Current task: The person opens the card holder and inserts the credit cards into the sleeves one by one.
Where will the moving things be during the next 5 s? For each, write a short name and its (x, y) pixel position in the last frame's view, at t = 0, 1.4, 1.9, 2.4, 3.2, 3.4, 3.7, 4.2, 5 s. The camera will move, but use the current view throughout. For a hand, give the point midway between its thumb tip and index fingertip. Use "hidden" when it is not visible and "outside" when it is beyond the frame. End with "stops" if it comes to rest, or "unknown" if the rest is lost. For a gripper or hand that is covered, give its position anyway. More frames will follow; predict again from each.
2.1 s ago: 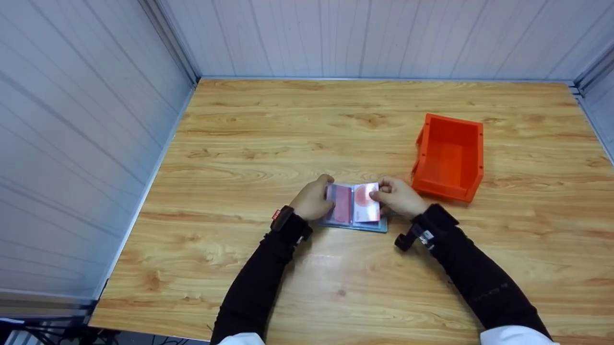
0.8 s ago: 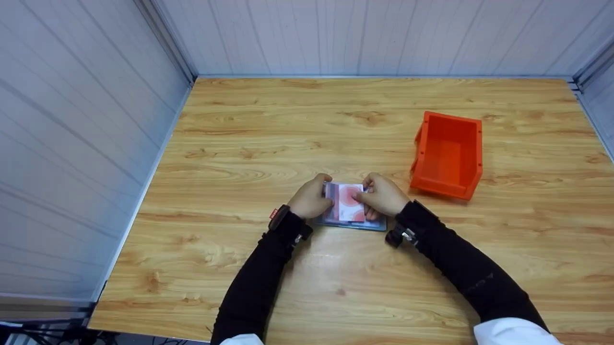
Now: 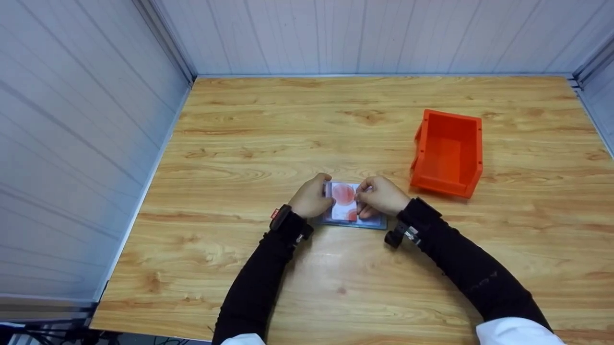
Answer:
light blue card holder: (352, 208) (352, 206) (352, 206) (355, 206) (371, 201) (372, 202) (372, 207) stops
left hand: (329, 187) (330, 192) (330, 195) (334, 187) (377, 207) (377, 212) (371, 209) (365, 207) (361, 206)
right hand: (353, 196) (367, 198) (370, 206) (371, 205) (383, 202) (387, 203) (396, 206) (392, 202) (367, 204)

